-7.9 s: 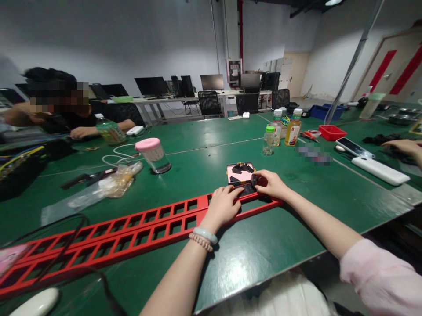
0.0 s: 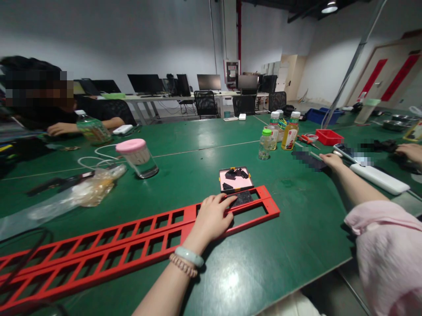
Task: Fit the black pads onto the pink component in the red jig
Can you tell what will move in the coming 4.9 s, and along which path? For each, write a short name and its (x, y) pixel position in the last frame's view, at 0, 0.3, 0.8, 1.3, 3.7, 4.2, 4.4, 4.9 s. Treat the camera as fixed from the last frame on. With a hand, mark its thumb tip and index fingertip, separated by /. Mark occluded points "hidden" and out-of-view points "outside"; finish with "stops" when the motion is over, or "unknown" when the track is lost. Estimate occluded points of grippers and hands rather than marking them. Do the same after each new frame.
right hand: (320, 155)/(322, 158) (305, 154)/(304, 153) (235, 185)/(229, 178) (226, 191)/(222, 184) unknown

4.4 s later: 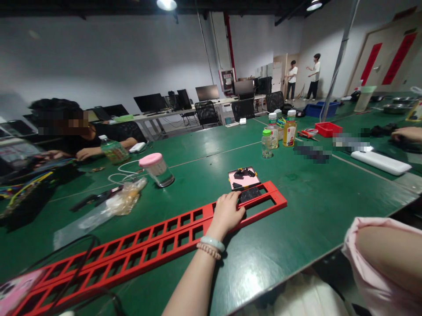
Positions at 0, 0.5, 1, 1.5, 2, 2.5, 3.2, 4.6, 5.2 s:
black pad: (237, 185) (237, 185) (236, 187) (242, 188) (242, 193) (241, 195) (246, 207) stops
left hand: (241, 207)/(242, 193) (242, 208)/(243, 194) (242, 208)/(243, 194) (242, 207)/(243, 194) (241, 207)/(241, 192) (241, 206)/(240, 206) stops

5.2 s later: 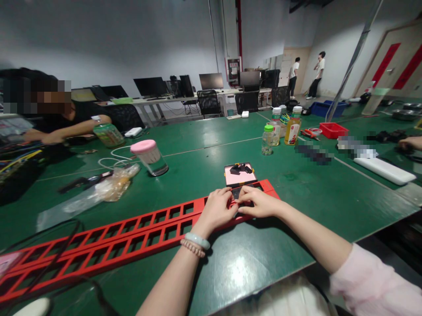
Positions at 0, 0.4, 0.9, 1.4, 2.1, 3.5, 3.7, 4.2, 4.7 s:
black pad: (247, 169) (247, 169) (247, 169) (247, 169) hidden (248, 172) (250, 177) (250, 180) (247, 188)
left hand: (237, 204)/(234, 204) (239, 204)/(232, 205) (239, 206)/(232, 206) (240, 205)/(234, 203) (239, 205)/(235, 200) (237, 205)/(234, 194) stops
right hand: (240, 214)/(238, 210) (240, 212)/(239, 210) (239, 214)/(238, 212) (240, 201)/(236, 197) (235, 176)/(230, 172) (246, 176)/(249, 172) (253, 182)/(255, 178) (254, 182)/(250, 176) (250, 192)/(245, 181)

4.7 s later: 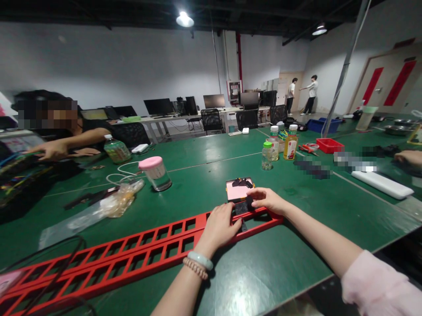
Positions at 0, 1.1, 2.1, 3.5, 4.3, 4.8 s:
black pad: (250, 202) (250, 216) (250, 219) (249, 222) stops
right hand: (253, 207)/(248, 195) (253, 226)/(244, 212) (253, 230)/(242, 215) (251, 232)/(242, 216) (251, 232)/(243, 218) (251, 224)/(244, 218)

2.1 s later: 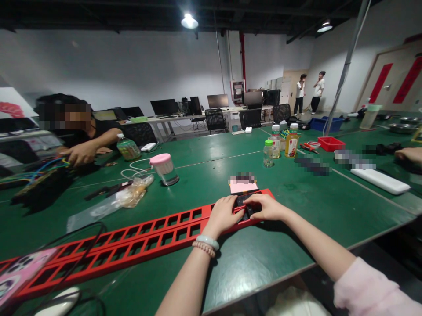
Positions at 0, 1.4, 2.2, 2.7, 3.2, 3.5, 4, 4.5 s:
right hand: (253, 219)/(243, 205) (251, 220)/(243, 206) (251, 220)/(244, 208) (251, 213)/(245, 208) (252, 209)/(249, 211) (254, 210)/(254, 213) (263, 208)/(252, 215) (261, 211)/(252, 218)

